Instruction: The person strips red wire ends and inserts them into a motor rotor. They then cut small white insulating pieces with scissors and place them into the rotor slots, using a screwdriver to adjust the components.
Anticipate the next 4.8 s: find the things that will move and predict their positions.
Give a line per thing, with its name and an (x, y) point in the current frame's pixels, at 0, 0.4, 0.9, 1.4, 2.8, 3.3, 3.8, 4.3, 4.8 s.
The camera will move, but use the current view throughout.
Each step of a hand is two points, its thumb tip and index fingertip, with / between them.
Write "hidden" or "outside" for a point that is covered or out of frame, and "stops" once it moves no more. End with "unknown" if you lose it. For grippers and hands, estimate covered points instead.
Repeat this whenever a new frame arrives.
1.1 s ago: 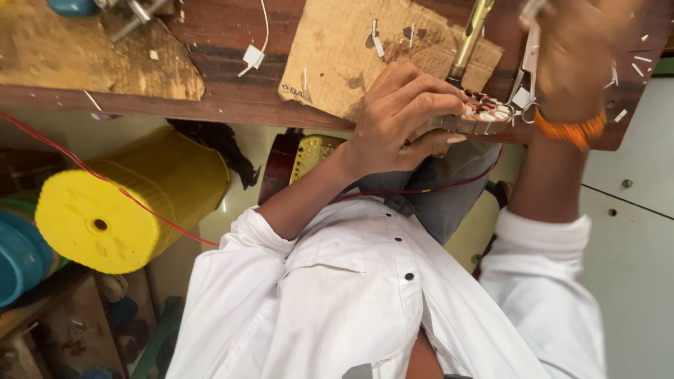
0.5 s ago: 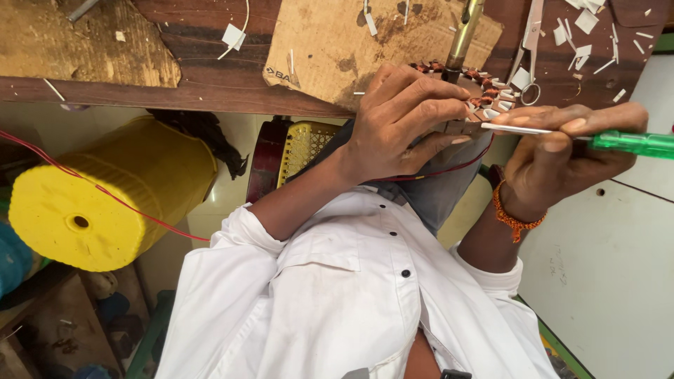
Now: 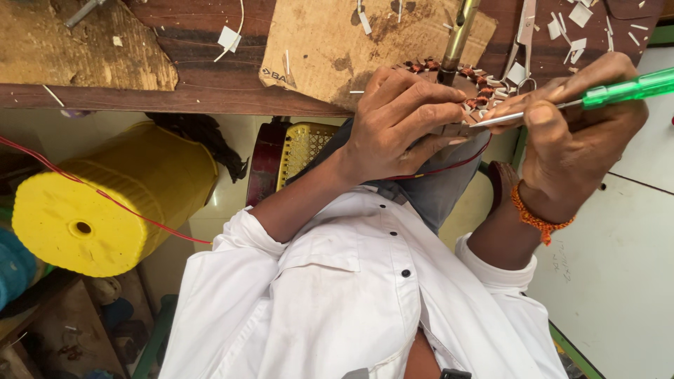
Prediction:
motor rotor with copper windings and shaft: (453, 97) (454, 98) (457, 90) (439, 40) (388, 27) (399, 22) (406, 18) outside outside
green-handled screwdriver: (590, 100) (586, 106) (605, 120) (561, 91) (410, 84) (419, 72) (424, 53) (429, 35) (385, 41)
left hand: (459, 139)/(460, 113) (460, 142)/(461, 116) (450, 120)/(453, 89) (428, 61)/(426, 15) (388, 66)/(381, 22) (392, 63)/(395, 16) (389, 63)/(396, 13) outside outside
right hand: (540, 99)/(562, 98) (531, 100)/(559, 103) (553, 93)/(580, 101) (535, 74)/(538, 66) (407, 89)/(400, 65) (415, 75)/(405, 73) (456, 81)/(448, 69) (436, 7)/outside (624, 53)/(618, 41)

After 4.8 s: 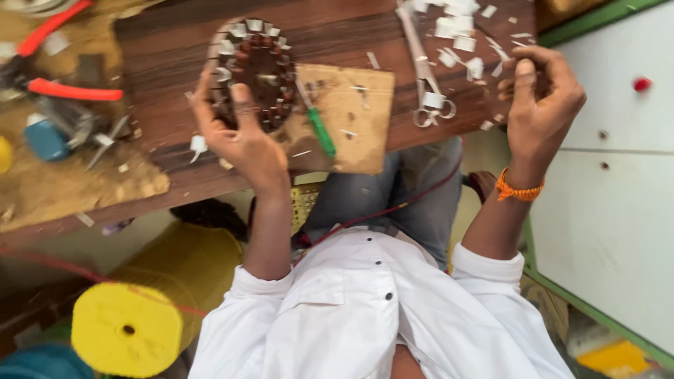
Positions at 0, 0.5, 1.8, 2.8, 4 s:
motor rotor with copper windings and shaft: (253, 77) (260, 74) (260, 74) (260, 74) (272, 36)
small white insulating piece: hidden hidden (429, 123) (315, 169) (277, 24)
left hand: (239, 85)/(217, 66) (235, 100)/(178, 83) (256, 133)/(211, 94) (319, 178)/(306, 182) (294, 51)/(260, 4)
right hand: (521, 59)/(512, 52) (483, 37)/(481, 27) (430, 113)/(441, 117) (319, 171)/(328, 162) (279, 19)/(287, 22)

